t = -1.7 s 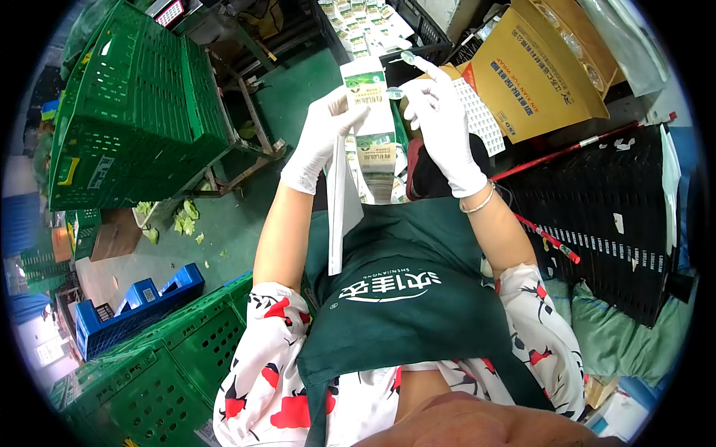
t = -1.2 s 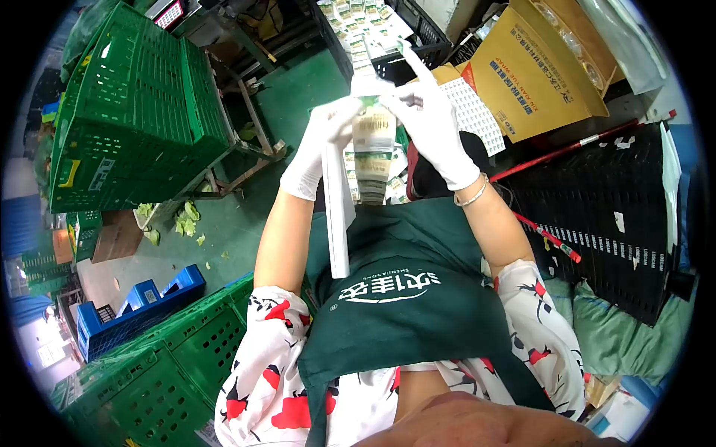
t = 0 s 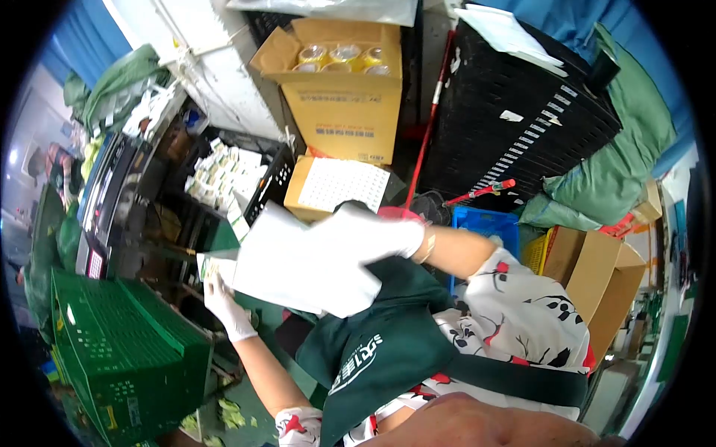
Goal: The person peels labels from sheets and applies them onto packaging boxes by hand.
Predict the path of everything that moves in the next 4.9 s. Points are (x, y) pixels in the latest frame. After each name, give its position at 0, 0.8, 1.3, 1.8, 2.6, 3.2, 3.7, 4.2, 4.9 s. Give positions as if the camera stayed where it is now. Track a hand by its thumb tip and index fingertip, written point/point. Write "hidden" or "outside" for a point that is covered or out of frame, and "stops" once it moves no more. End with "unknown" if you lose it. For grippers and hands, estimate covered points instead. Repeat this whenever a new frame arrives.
long strip of green and white product labels: (219, 272) (244, 269) (240, 267) (246, 269) (270, 263) (223, 252) (209, 289) (237, 286) (243, 287)
empty white sticker backing sheet: (302, 264) (508, 33) (499, 36) (485, 40) stops
sheet of small round green stickers: (342, 186) (342, 186) (342, 186) (341, 186) (297, 195) (264, 274) (265, 307) (267, 320) (272, 326)
left hand: (215, 272)/(218, 268) (235, 265)/(234, 258) (238, 273)/(242, 273) (243, 271)/(248, 271) (260, 264)/(271, 257) (235, 294)/(243, 292) (217, 302)/(212, 290) (259, 311)/(252, 294) (258, 310)/(261, 310)
right hand: (323, 261)/(299, 246) (541, 28)/(551, 36) (388, 190)/(394, 195) (374, 200)/(375, 200) (342, 191)/(337, 191) (327, 214)/(324, 207) (274, 276)/(264, 263) (274, 273)/(270, 266) (269, 280)/(246, 268)

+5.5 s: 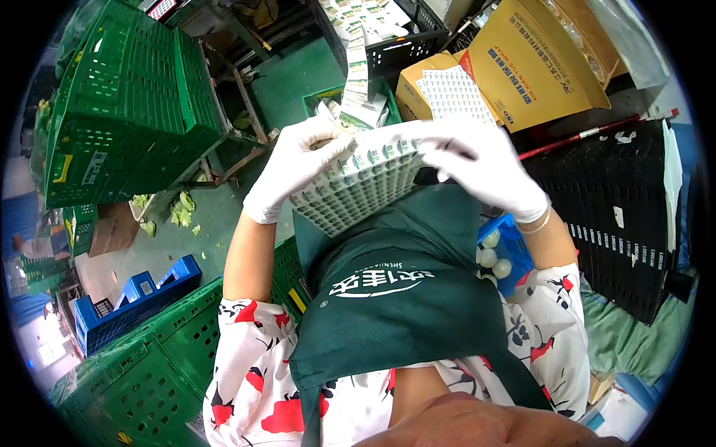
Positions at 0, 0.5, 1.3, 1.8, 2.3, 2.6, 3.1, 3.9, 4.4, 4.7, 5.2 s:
long strip of green and white product labels: (358, 114) (379, 132) (396, 100) (374, 134) (367, 99) (366, 111) (360, 104) (367, 107) (346, 90) (364, 106) (354, 78)
sheet of small round green stickers: (358, 181) (379, 184) (369, 163) (349, 207) (357, 198) (350, 202) (349, 186) (354, 187) (354, 194) (354, 190) (357, 176)
left hand: (349, 144)/(346, 149) (361, 174)/(359, 170) (324, 141)/(337, 130) (350, 112)/(361, 113) (373, 126)/(374, 104) (370, 132)/(373, 110) (359, 114)/(363, 102) (368, 119)/(371, 100) (349, 106)/(352, 95) (369, 120)/(374, 102) (361, 97)/(359, 81)
right hand: (437, 149)/(413, 125) (413, 104)/(411, 131) (412, 94)/(410, 108) (385, 147)/(385, 156) (397, 91)/(390, 91) (376, 98)/(382, 96) (374, 94)/(379, 84) (372, 91)/(379, 70) (390, 103)/(389, 87) (371, 90)/(367, 67) (360, 149)/(366, 134)

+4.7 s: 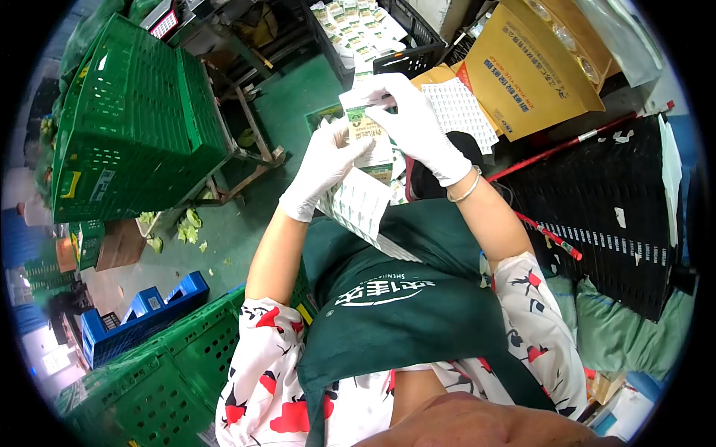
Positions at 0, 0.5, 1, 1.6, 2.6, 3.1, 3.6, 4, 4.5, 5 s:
long strip of green and white product labels: (365, 127) (355, 100) (301, 95) (282, 90) (312, 82) (315, 86) (363, 119) (348, 100) (362, 119) (364, 116)
sheet of small round green stickers: (358, 208) (361, 195) (359, 168) (361, 171) (364, 184) (360, 179) (347, 235) (354, 221) stops
left hand: (370, 141)/(374, 123) (361, 118)/(359, 103) (300, 112)/(293, 97) (285, 105)/(278, 90) (312, 100)/(309, 92) (310, 94)/(311, 86) (353, 121)/(360, 103) (343, 107)/(344, 100) (349, 113)/(356, 111) (363, 118)/(368, 102)
right hand: (371, 112)/(367, 90) (363, 169)/(368, 154) (389, 152)/(390, 148) (393, 162)/(392, 159) (363, 157)/(341, 134) (382, 164)/(374, 145) (375, 96)/(382, 117) (397, 87)/(395, 106) (369, 105)/(374, 104) (376, 97)/(380, 86)

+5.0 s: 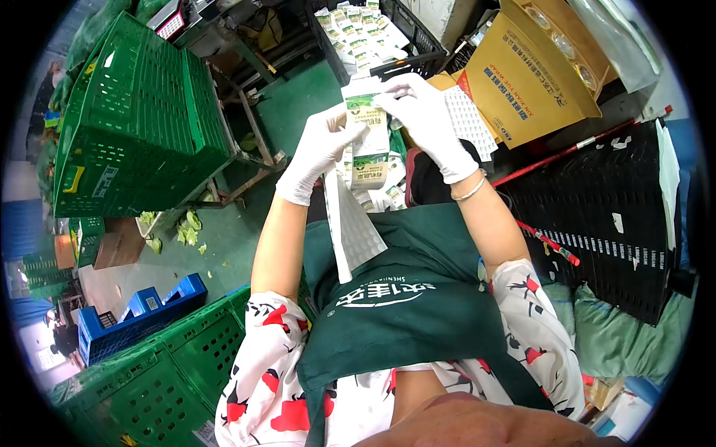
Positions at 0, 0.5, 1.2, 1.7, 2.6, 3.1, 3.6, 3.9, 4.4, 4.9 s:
long strip of green and white product labels: (367, 121) (352, 107) (352, 113) (367, 118) (318, 79) (320, 77) (375, 103) (353, 111) (363, 117) (357, 118)
sheet of small round green stickers: (351, 227) (348, 222) (348, 222) (349, 224) (364, 176) (376, 185) (350, 206) (336, 202) (327, 212) (331, 212)
left hand: (366, 123)/(371, 108) (350, 110)/(354, 105) (346, 106)/(352, 100) (366, 127)/(371, 116) (317, 90)/(319, 79) (327, 91)/(325, 78) (376, 111)/(380, 99) (351, 105)/(356, 97) (369, 129)/(373, 115) (365, 123)/(368, 113)
right hand: (379, 102)/(382, 92) (379, 124)/(382, 120) (374, 138)/(375, 133) (374, 98)/(382, 69) (361, 151)/(359, 146) (354, 141)/(350, 122) (383, 89)/(405, 48) (393, 110)/(390, 81) (371, 106)/(388, 74) (382, 102)/(376, 104)

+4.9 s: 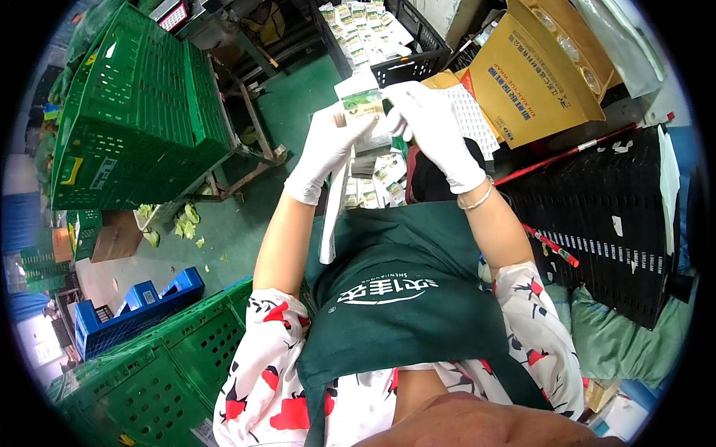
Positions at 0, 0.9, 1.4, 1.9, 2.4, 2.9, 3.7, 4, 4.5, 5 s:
long strip of green and white product labels: (364, 112) (283, 91) (295, 88) (278, 82) (288, 75) (295, 80) (368, 124) (366, 107) (366, 128) (372, 109)
sheet of small round green stickers: (335, 207) (355, 148) (364, 169) (363, 164) (363, 155) (364, 170) (325, 230) (343, 218) (329, 227) (350, 227)
left hand: (372, 117)/(375, 108) (281, 89)/(290, 87) (292, 95)/(287, 84) (274, 89)/(269, 78) (283, 80)/(278, 71) (293, 84)/(294, 78) (359, 119)/(367, 121) (364, 111)/(368, 99) (361, 115)/(369, 111) (378, 119)/(380, 108)
right hand: (390, 97)/(384, 98) (393, 147)/(392, 141) (395, 150)/(393, 134) (412, 132)/(410, 130) (401, 141)/(380, 122) (415, 157)/(397, 140) (377, 139)/(387, 154) (422, 90)/(409, 108) (377, 129)/(387, 139) (380, 102)/(392, 89)

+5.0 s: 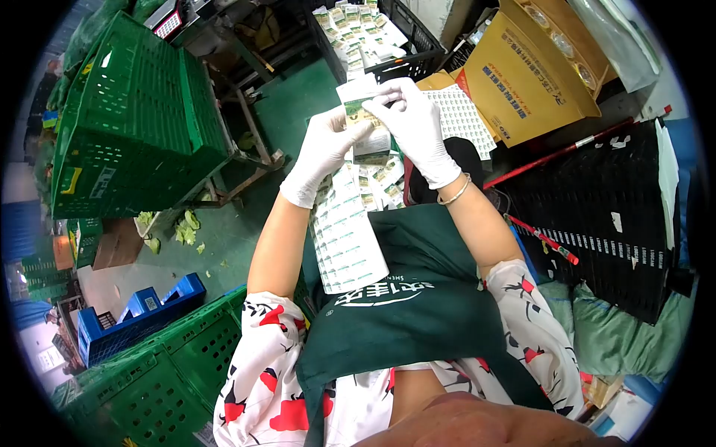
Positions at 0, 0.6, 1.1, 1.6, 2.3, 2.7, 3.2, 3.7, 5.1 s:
long strip of green and white product labels: (364, 114) (367, 121) (364, 135) (367, 120) (345, 97) (360, 112) (320, 83) (297, 80) (354, 129)
sheet of small round green stickers: (345, 231) (336, 231) (323, 231) (345, 231) (355, 214) (357, 227) (359, 198) (366, 177) (318, 231)
left hand: (369, 124)/(372, 112) (359, 119)/(363, 103) (351, 117)/(362, 113) (374, 126)/(378, 117) (348, 103)/(350, 94) (368, 114)/(373, 106) (324, 86)/(326, 77) (299, 83)/(291, 71) (353, 112)/(355, 109)
right hand: (371, 106)/(383, 93) (395, 98)/(400, 81) (377, 138)/(378, 133) (377, 110)/(375, 91) (400, 112)/(400, 88) (370, 105)/(363, 83) (368, 173)/(377, 143) (384, 169)/(384, 161) (368, 157)/(385, 168)

